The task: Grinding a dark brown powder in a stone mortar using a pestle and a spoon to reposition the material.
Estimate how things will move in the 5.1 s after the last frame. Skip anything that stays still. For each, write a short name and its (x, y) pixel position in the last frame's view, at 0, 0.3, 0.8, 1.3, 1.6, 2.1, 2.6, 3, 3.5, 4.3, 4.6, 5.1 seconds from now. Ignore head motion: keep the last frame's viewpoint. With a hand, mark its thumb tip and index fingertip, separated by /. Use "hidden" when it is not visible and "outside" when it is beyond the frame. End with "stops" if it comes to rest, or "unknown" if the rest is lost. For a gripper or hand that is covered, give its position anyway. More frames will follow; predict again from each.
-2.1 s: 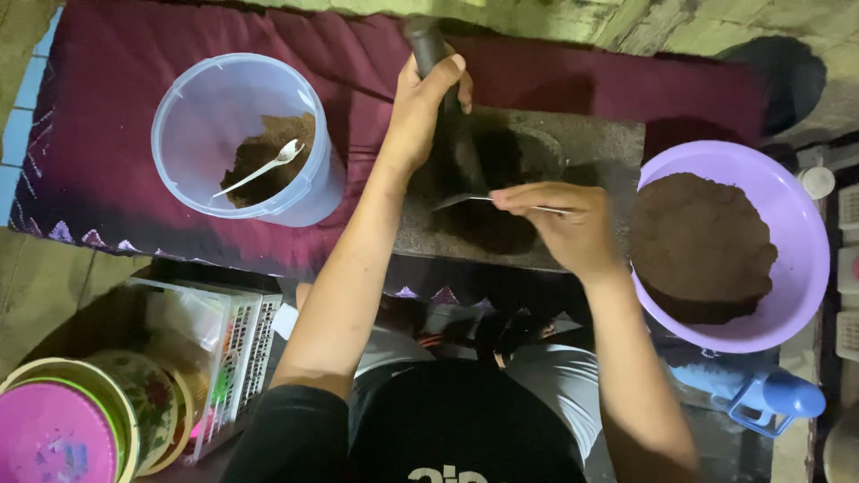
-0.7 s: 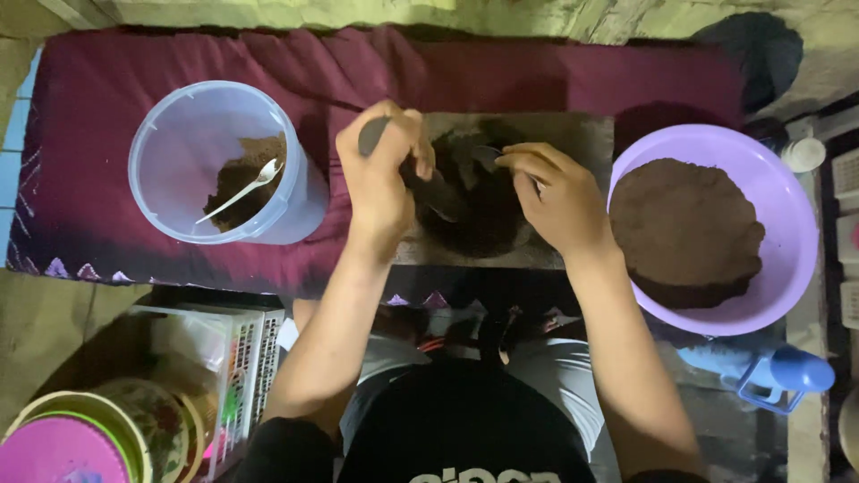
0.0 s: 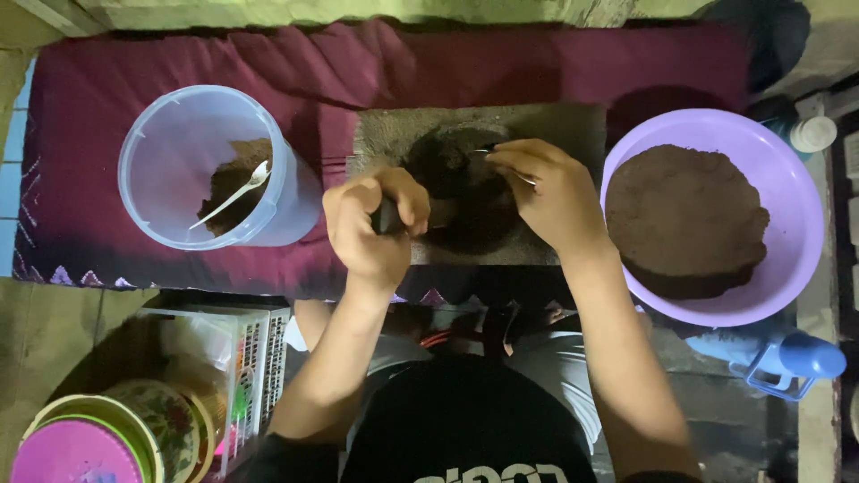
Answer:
long dark pestle: (427, 215) (387, 245) (415, 238) (405, 246) (425, 237) (422, 235) (426, 222) (411, 250) (437, 248) (419, 234) (421, 249) (393, 262)
metal spoon: (497, 157) (491, 153) (498, 154) (497, 150) (499, 147) (497, 146) (497, 147) (494, 148) (493, 171) (496, 149) (493, 146) (476, 176)
left hand: (385, 188)/(411, 229) (282, 225)/(344, 284) (328, 214)/(387, 272) (358, 218)/(412, 276) (407, 198)/(437, 260) (401, 199)/(431, 259) (397, 180)/(441, 240) (394, 213)/(438, 259) (340, 222)/(401, 283) (400, 193)/(437, 257) (416, 195)/(441, 276) (353, 249)/(280, 264)
right hand: (500, 159)/(486, 160) (512, 163)/(494, 153) (507, 155)/(501, 152) (511, 156)/(499, 150) (510, 152)/(499, 149) (510, 150)/(496, 155) (511, 150)/(497, 150) (508, 158)/(489, 157) (489, 163)/(485, 168) (510, 152)/(492, 153) (505, 152)/(499, 155) (487, 179)/(479, 186)

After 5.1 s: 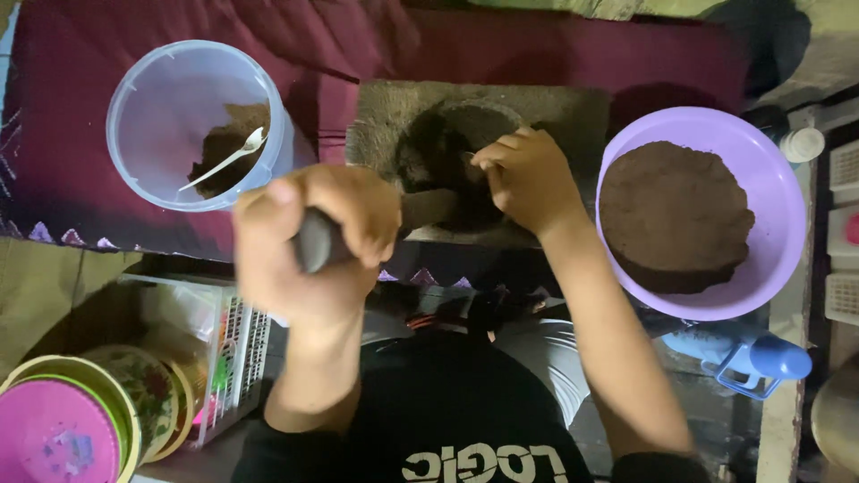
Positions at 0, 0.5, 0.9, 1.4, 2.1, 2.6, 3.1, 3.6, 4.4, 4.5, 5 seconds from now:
long dark pestle: (396, 215) (372, 203) (366, 207) (319, 210) (321, 228) (408, 213) (417, 204) (403, 194) (407, 195) (407, 197) (404, 207)
metal spoon: (475, 157) (481, 175) (471, 171) (476, 143) (462, 150) (472, 129) (472, 129) (498, 117) (495, 125) (500, 117) (498, 127)
left hand: (354, 205)/(288, 195) (207, 208)/(306, 264) (185, 202)/(292, 259) (147, 215)/(260, 257) (138, 238)/(256, 280) (392, 176)/(421, 225) (391, 202)/(415, 236) (343, 202)/(382, 227) (360, 171)/(389, 210) (373, 179)/(397, 218) (351, 177)/(391, 224)
right hand: (486, 160)/(477, 168) (491, 172)/(475, 172) (491, 169)/(469, 174) (504, 145)/(482, 143) (496, 166)/(464, 153) (493, 135)/(481, 138) (490, 132)/(462, 140) (514, 119)/(492, 124) (499, 124)/(494, 119) (511, 118)/(501, 117) (519, 130)/(496, 121)

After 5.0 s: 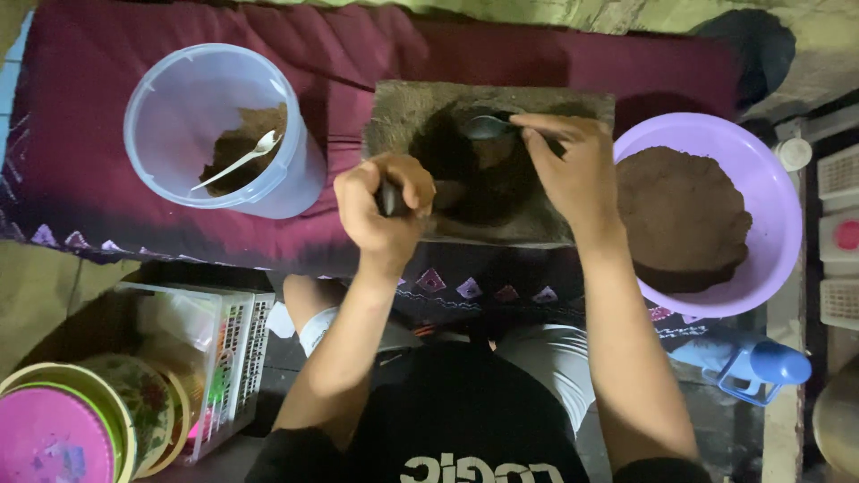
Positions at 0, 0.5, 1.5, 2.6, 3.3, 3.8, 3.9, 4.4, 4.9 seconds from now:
long dark pestle: (427, 195) (421, 195) (450, 211) (450, 221) (431, 202) (418, 201) (426, 197) (431, 177) (447, 182)
metal spoon: (511, 125) (525, 134) (535, 142) (545, 138) (542, 137) (534, 136) (521, 144) (521, 124) (530, 119)
left hand: (377, 164)/(413, 213) (356, 155)/(393, 233) (421, 178)/(447, 236) (405, 249)/(443, 274) (379, 221)/(415, 245) (379, 196)/(410, 231) (370, 185)/(407, 223) (400, 149)/(427, 196) (414, 158)/(439, 203)
right hand: (532, 128)/(510, 118) (538, 141)/(530, 136) (535, 142)/(533, 139) (539, 143)/(533, 141) (542, 134)/(532, 136) (536, 138)/(525, 139) (530, 145)/(523, 144) (549, 135)/(527, 125) (540, 127)/(530, 126)

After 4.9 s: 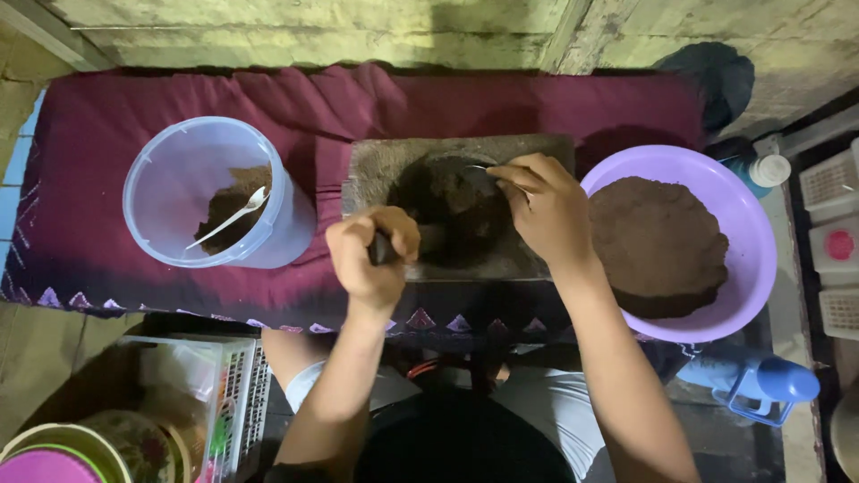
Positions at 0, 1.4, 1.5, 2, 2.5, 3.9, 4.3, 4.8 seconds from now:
long dark pestle: (409, 240) (416, 280) (420, 266) (423, 276) (414, 280) (444, 245) (427, 266) (439, 260)
metal spoon: (491, 170) (493, 189) (489, 186) (498, 187) (494, 189) (492, 183) (498, 182) (483, 192)
left hand: (376, 222)/(403, 259) (416, 241)/(430, 310) (420, 226)/(434, 283) (423, 250)/(427, 309) (390, 243)/(408, 305) (406, 238)/(435, 280) (346, 251)/(398, 300) (399, 246)/(424, 305)
right hand: (502, 177)/(492, 177) (504, 188)/(500, 187) (500, 189)/(500, 189) (499, 190)/(512, 197) (503, 191)/(503, 191) (502, 189)/(493, 187) (503, 185)/(500, 182) (493, 196)/(490, 202)

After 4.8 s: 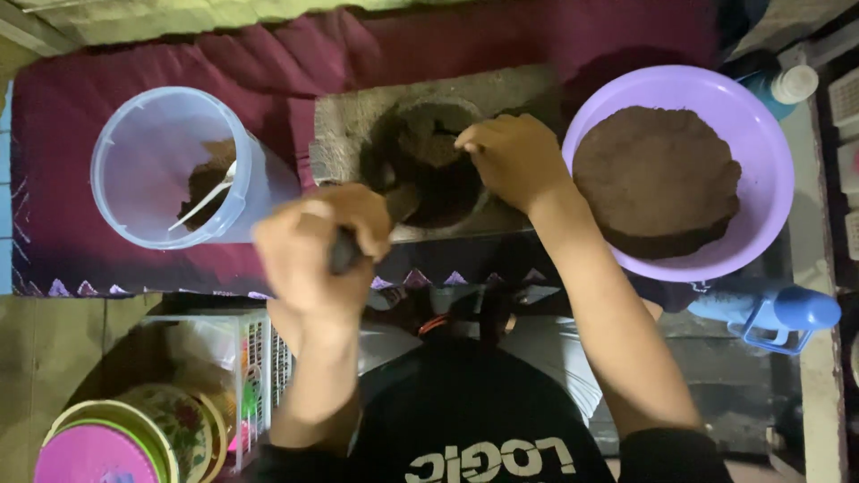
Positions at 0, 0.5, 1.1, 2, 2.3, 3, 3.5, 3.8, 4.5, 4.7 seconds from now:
long dark pestle: (383, 215) (391, 203) (370, 205) (388, 214) (385, 220) (339, 243) (362, 214) (383, 209) (360, 213) (335, 221)
metal spoon: (459, 137) (464, 122) (462, 127) (455, 119) (450, 128) (446, 157) (452, 127) (454, 128) (449, 140) (447, 151)
left hand: (333, 204)/(373, 264) (342, 181)/(380, 224) (295, 168)/(335, 211) (325, 225)/(385, 242) (363, 262)/(380, 228) (313, 259)/(319, 279) (339, 219)/(331, 233) (407, 186)/(404, 206) (369, 195)/(365, 209) (325, 236)/(316, 247)
right hand: (471, 140)/(468, 148) (471, 129)/(461, 126) (475, 131)/(464, 133) (457, 133)/(438, 124) (464, 133)/(447, 130) (458, 151)/(449, 157) (460, 131)/(455, 133) (464, 127)/(455, 131) (456, 139)/(454, 142) (456, 149)/(455, 147)

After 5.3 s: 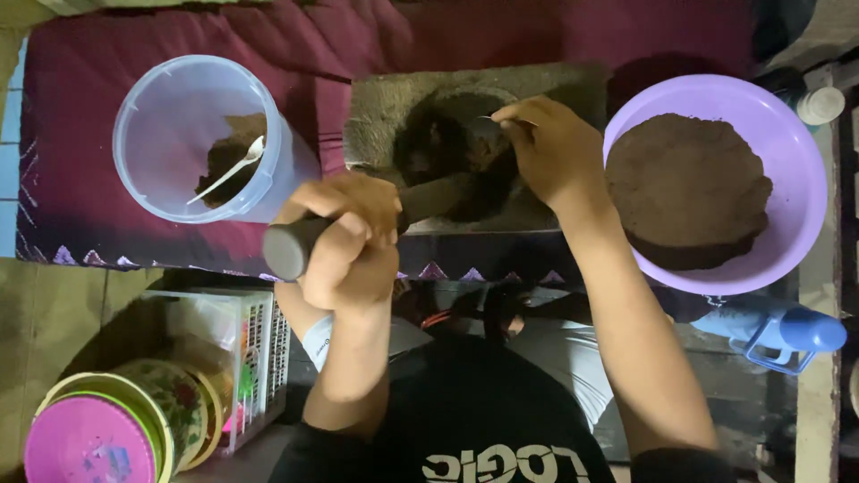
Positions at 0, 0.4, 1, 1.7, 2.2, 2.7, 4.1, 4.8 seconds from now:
long dark pestle: (389, 209) (408, 208) (395, 205) (420, 190) (349, 216) (334, 230) (398, 199) (394, 203)
metal spoon: (497, 119) (500, 117) (491, 138) (499, 121) (467, 131) (472, 152) (496, 109) (498, 107)
left hand: (378, 217)/(368, 226) (422, 198)/(414, 205) (402, 208)/(395, 210) (448, 180)/(438, 198) (311, 252)/(306, 259) (291, 254)/(290, 254) (402, 182)/(384, 195) (377, 198)/(359, 202)
right hand: (505, 122)/(497, 119) (505, 119)/(502, 121) (502, 130)/(495, 134) (508, 118)/(494, 116) (482, 130)/(472, 128) (481, 148)/(470, 162) (507, 105)/(494, 107) (501, 98)/(495, 105)

